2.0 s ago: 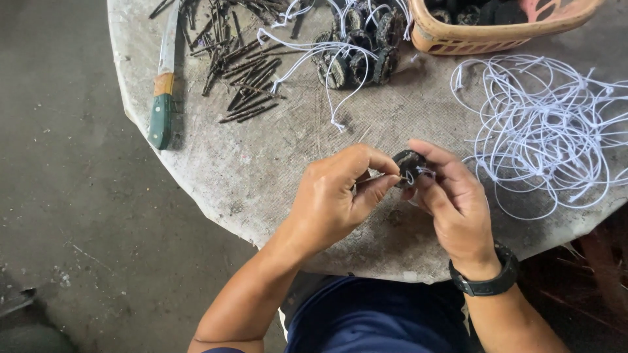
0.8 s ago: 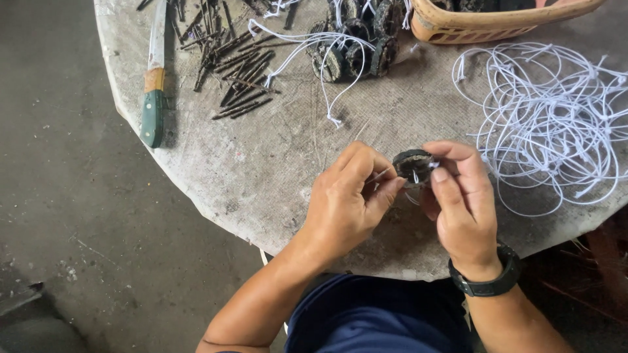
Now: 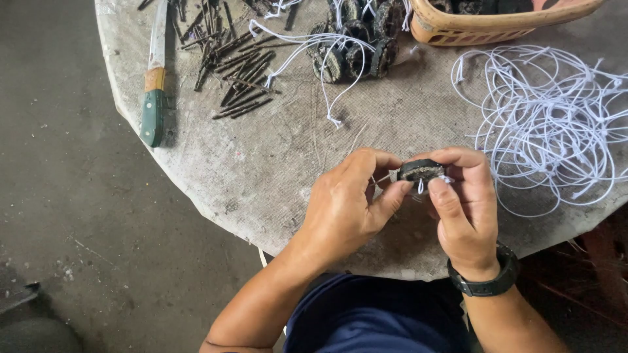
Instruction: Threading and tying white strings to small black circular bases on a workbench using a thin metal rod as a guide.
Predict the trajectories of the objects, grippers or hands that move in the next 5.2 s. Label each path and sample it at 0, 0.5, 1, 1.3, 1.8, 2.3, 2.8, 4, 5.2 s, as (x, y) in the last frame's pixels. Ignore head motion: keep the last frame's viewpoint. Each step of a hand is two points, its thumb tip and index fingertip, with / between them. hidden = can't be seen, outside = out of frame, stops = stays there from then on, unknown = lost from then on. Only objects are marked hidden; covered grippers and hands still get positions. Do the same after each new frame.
black round disc with white string: (420, 174) (414, 177) (341, 231) (322, 283) (275, 83) hidden hidden hidden hidden
thin metal rod tool with dark handle: (377, 183) (365, 185) (302, 260) (277, 292) (225, 131) (321, 74) (309, 72) (268, 61) (337, 156)
short dark stick: (418, 179) (427, 180) (345, 231) (327, 285) hidden hidden hidden hidden hidden
left hand: (405, 185)/(396, 167) (394, 183)/(394, 184) (314, 229)/(327, 231) (296, 284)/(310, 278) (258, 121)/(259, 108) (342, 75)/(328, 54) (321, 61)/(307, 41) (293, 40)/(274, 8) (390, 150)/(393, 145)
right hand: (437, 181)/(435, 160) (466, 165)/(440, 152) (425, 171)/(401, 160) (401, 186)/(377, 174) (403, 200)/(395, 166) (397, 179)/(387, 157) outside outside (419, 163)/(412, 113)

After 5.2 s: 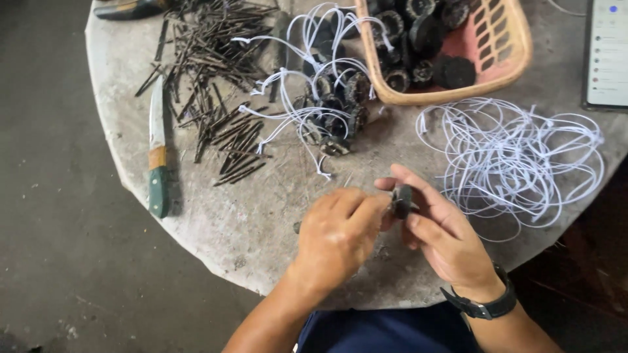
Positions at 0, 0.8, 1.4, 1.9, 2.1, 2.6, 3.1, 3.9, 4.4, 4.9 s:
thin metal rod tool with dark handle: (339, 218) (336, 230) (342, 215) (338, 216) (342, 215) (346, 217) (374, 228) (391, 227) (410, 186) (408, 239)
black round disc: (401, 201) (395, 212) (371, 199) (363, 200) (367, 200) (371, 203) (402, 212) (410, 152) (427, 168) (430, 235)
knotted white string loop: hidden hidden hidden hidden hidden hidden (528, 255) (496, 241) (551, 261) (485, 231)
knotted white string loop: hidden hidden hidden hidden hidden hidden (486, 215) (415, 165) (401, 164) (401, 164)
left hand: (382, 208)/(384, 205) (392, 221)/(373, 225) (358, 207)/(360, 212) (351, 210)/(353, 220) (353, 210)/(354, 221) (357, 210)/(357, 218) (382, 216)/(392, 216) (411, 186)/(408, 177) (435, 211)/(414, 179) (415, 238)/(413, 236)
right hand: (407, 217)/(395, 170) (402, 232)/(384, 189) (491, 208)/(480, 181) (540, 95)/(536, 91) (493, 109)/(511, 87) unknown

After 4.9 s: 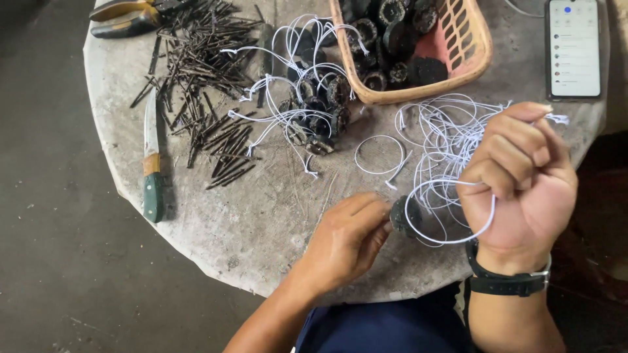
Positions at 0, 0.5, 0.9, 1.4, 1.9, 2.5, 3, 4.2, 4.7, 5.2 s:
thin metal rod tool with dark handle: (386, 221) (360, 223) (359, 224) (343, 232) (341, 228) (352, 230) (343, 226) hidden hidden hidden
black round disc: (405, 216) (387, 213) (385, 214) (378, 219) (369, 212) (383, 217) (371, 217) (380, 234) (387, 220) (366, 224)
knotted white string loop: (453, 208) (423, 212) (409, 215) (412, 208) (424, 191) (425, 207) (413, 240) (408, 240) (417, 226) (396, 227)
left hand: (391, 219)/(391, 219) (376, 227)/(378, 224) (378, 224)/(373, 223) (366, 229)/(372, 225) (355, 225)/(361, 225) (361, 230)/(380, 213) (352, 226)/(368, 204) (330, 260)/(331, 255) (223, 174)/(205, 165) (197, 161)/(188, 160)
right hand: (541, 125)/(545, 119) (457, 183)/(437, 187) (426, 197)/(411, 194) (434, 181)/(426, 181) (519, 143)/(522, 123) (450, 214)/(445, 186) (390, 221)/(379, 202) (389, 250)/(374, 215) (394, 242)/(375, 205) (374, 237)/(361, 204)

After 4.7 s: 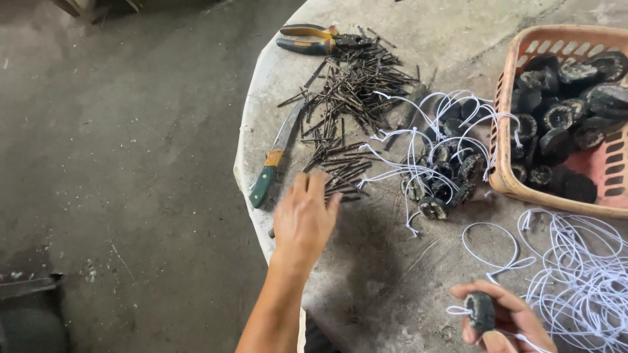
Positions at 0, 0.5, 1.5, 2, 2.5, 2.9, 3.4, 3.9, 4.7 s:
thin metal rod tool with dark handle: hidden hidden hidden hidden hidden hidden hidden (314, 187) (418, 267)
black round disc: (480, 312) (458, 306) (440, 298) (440, 297) (441, 297) (442, 299) (439, 297) (441, 300) (461, 289)
knotted white string loop: (515, 335) (494, 326) (470, 310) (472, 308) (473, 309) (473, 309) (469, 307) (471, 308) (476, 316)
short dark stick: hidden hidden hidden hidden hidden hidden hidden (339, 159) (458, 286)
left hand: (338, 197)/(326, 182) (314, 175)/(306, 171) (325, 156)/(319, 157) (327, 166)/(324, 165) (338, 137)/(336, 144) (312, 143)/(315, 134) (322, 124)/(317, 128) (339, 156)/(335, 152) (451, 279)/(446, 276)
right hand: (483, 339)/(468, 290) (465, 324)/(458, 283) (448, 307)/(434, 278) (449, 306)/(433, 280) (451, 306)/(434, 279) (450, 307)/(434, 280) (448, 307)/(433, 280) (451, 308)/(435, 280) (486, 296)/(454, 270)

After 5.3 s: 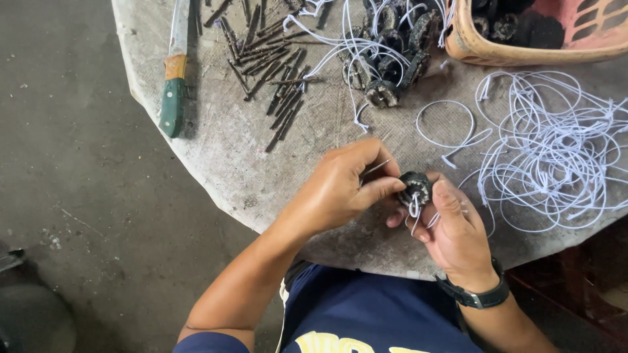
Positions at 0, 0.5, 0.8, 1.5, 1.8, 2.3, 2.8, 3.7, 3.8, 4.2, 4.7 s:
thin metal rod tool with dark handle: (367, 174) (375, 185) (376, 189) (360, 175) (324, 207) (322, 142) (320, 76) (331, 186) (338, 180) (369, 185) (371, 173)
black round disc: (415, 188) (420, 184) (428, 185) (403, 180) (352, 163) (190, 16) hidden hidden hidden hidden hidden
knotted white string loop: (420, 214) (433, 203) (436, 206) (443, 211) (418, 191) hidden hidden hidden hidden hidden hidden
short dark stick: (404, 189) (412, 192) (430, 195) (412, 187) (355, 161) hidden hidden hidden hidden hidden hidden
black round disc: hidden hidden hidden hidden hidden hidden hidden (549, 35) (500, 121) (444, 179) (435, 184)
left hand: (401, 183)/(390, 178) (407, 189)/(389, 186) (408, 195)/(397, 187) (391, 183)/(379, 189) (338, 163)/(342, 173) (212, 50)/(212, 41) (355, 77)/(347, 60) (383, 180)/(373, 166) (373, 173)/(376, 165) (411, 183)/(424, 175) (426, 186)/(419, 187)
right hand: (441, 185)/(419, 185) (434, 200)/(411, 170) (432, 198)/(416, 171) (476, 198)/(449, 153) (482, 197)/(474, 147) (432, 237)/(419, 166) (473, 242)/(465, 196) (574, 35)/(583, 27) (533, 114)/(525, 97) (467, 176)/(447, 154) (449, 179)/(436, 163)

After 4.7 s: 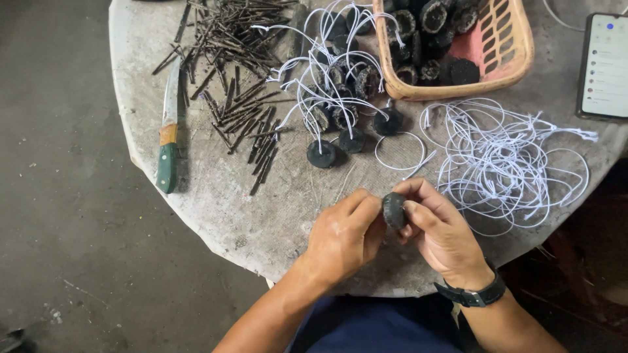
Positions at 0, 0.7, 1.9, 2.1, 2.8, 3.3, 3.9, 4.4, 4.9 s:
thin metal rod tool with dark handle: (337, 208) (338, 195) (362, 211) (358, 218) hidden hidden (294, 260) (333, 269) (377, 228)
knotted white string loop: (402, 155) (402, 155) (411, 180) (410, 190) (370, 252) (412, 239) (348, 204) (412, 224) (419, 233)
black round disc: (394, 211) (353, 179) (396, 202) (394, 211) (353, 273) (382, 265) (277, 218) (353, 219) (397, 221)
left hand: (385, 214)/(379, 215) (347, 184)/(346, 179) (387, 211)/(392, 215) (386, 214)/(389, 227) (356, 272)/(370, 287) (367, 276)/(404, 258) (285, 236)/(303, 228) (345, 231)/(363, 231) (390, 230)/(398, 232)
right hand: (407, 205)/(396, 192) (511, 172)/(507, 157) (462, 199)/(441, 214) (467, 203)/(441, 208) (389, 252)/(374, 232) (402, 227)/(391, 213) (432, 236)/(410, 245) (557, 230)/(549, 241) (408, 237)/(403, 211)

